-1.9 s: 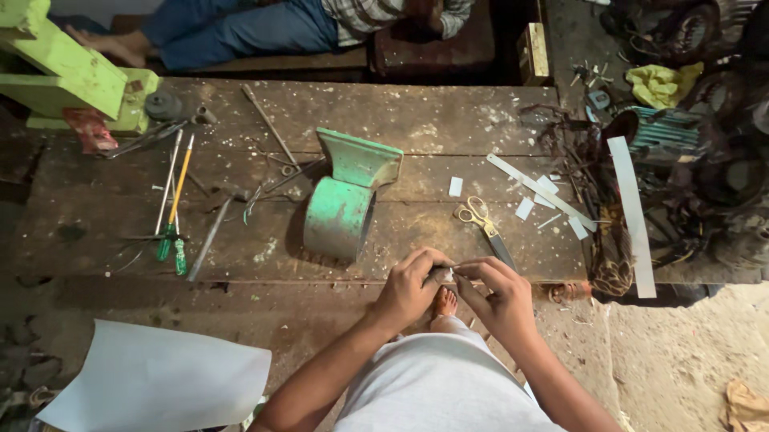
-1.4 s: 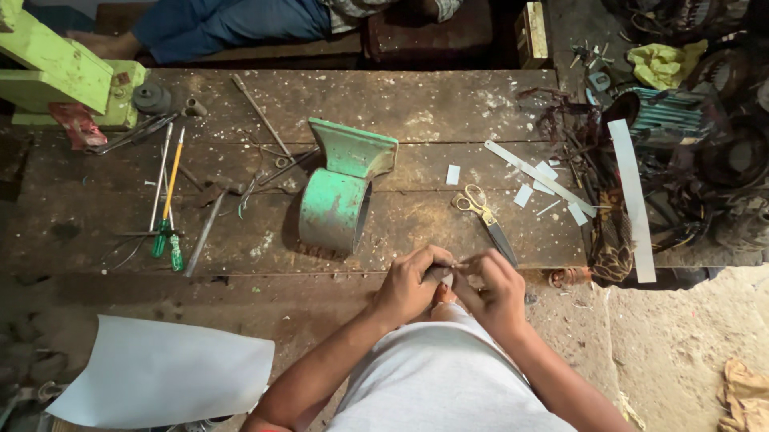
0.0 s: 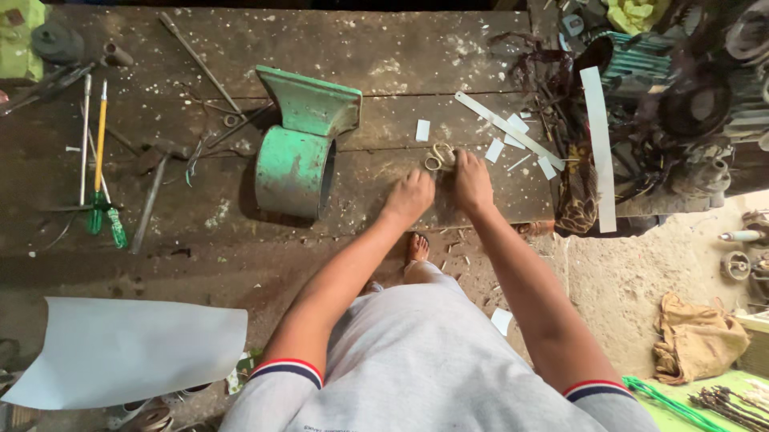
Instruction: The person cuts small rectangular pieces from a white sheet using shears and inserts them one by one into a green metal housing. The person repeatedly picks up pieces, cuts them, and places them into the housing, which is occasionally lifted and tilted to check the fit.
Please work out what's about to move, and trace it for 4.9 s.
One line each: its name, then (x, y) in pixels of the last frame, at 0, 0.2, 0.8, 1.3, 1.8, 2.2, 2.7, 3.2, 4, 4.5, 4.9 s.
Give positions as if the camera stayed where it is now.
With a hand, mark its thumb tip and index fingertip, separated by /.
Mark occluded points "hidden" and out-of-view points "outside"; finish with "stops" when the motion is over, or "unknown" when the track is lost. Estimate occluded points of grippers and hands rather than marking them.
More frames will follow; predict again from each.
brass-handled shears: (449, 163) (449, 181) (440, 184) (447, 174) (471, 195) (465, 204) (433, 203) (438, 199) (450, 170) (466, 177) (466, 177)
small white paper piece: (416, 194) (412, 185) (413, 184) (410, 178) (435, 193) (424, 191) (412, 188) (412, 189) (390, 185) (374, 182) (337, 182)
left hand: (428, 185)/(427, 182) (418, 206)/(423, 187) (417, 210)/(422, 188) (422, 202)/(429, 192) (430, 186)/(426, 185) (426, 169)/(426, 169) (420, 209)/(421, 199) (414, 215)/(420, 197) (411, 185)/(414, 177) (363, 177)/(361, 172) (316, 133)/(310, 127)
right hand: (445, 167)/(453, 146) (435, 176)/(443, 168) (427, 185)/(428, 177) (431, 170)/(445, 175) (442, 187)/(443, 185) (447, 184)/(455, 178) (430, 195)/(431, 184) (425, 200)/(427, 189) (438, 186)/(443, 159) (376, 194)/(375, 172) (337, 181)/(336, 173)

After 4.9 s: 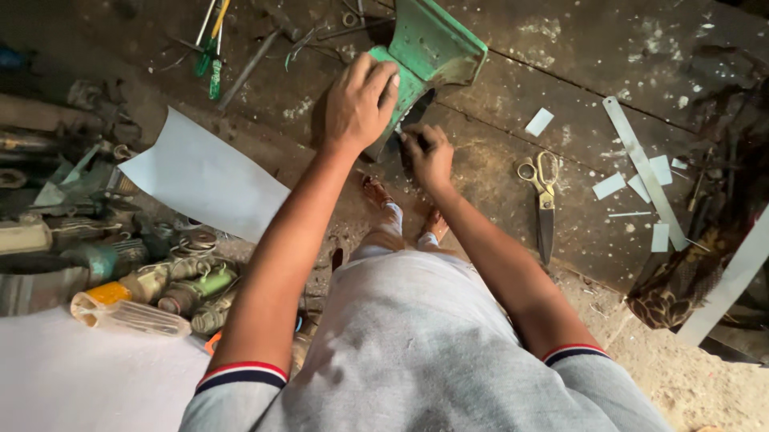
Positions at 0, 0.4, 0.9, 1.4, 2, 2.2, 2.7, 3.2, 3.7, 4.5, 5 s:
small white paper piece: (609, 186) (609, 186) (609, 186) (609, 186) (609, 186) (609, 186) (609, 186) (609, 186) (604, 189) (584, 207) (461, 219)
left hand: (396, 79)/(393, 69) (393, 84)/(393, 72) (393, 83)/(395, 73) (393, 83)/(395, 72) (396, 85)/(398, 75) (396, 86)/(399, 75) (397, 86)/(398, 75) (394, 89)/(399, 79) (391, 90)/(392, 80) (363, 191)/(367, 183) (438, 219)/(460, 205)
right hand: (405, 136)/(408, 128) (402, 134)/(404, 126) (396, 129)/(402, 127) (399, 140)/(406, 136) (397, 136)/(415, 131) (395, 135)/(414, 131) (409, 140)/(390, 124) (416, 147)/(401, 126) (602, 188)/(622, 182) (596, 202)/(607, 194) (471, 225)/(478, 218)

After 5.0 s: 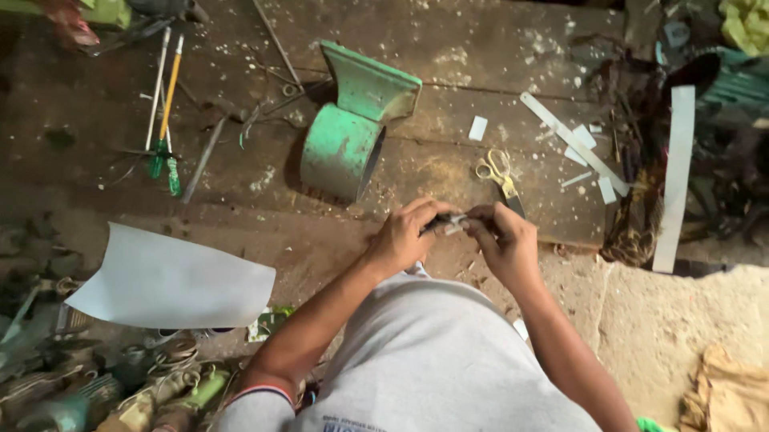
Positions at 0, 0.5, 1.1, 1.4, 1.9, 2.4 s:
small white paper piece: (454, 224) (458, 240) (463, 256) (507, 250) (568, 233) (571, 229)
left hand: (440, 228)/(455, 209) (446, 238)/(459, 226) (446, 239)/(450, 232) (481, 237)/(489, 232) (528, 222)/(525, 216) (542, 226)/(539, 218)
right hand: (469, 224)/(473, 216) (460, 252)/(464, 244) (458, 265)/(464, 253) (493, 259)/(507, 251) (549, 231)/(554, 222) (545, 228)/(547, 222)

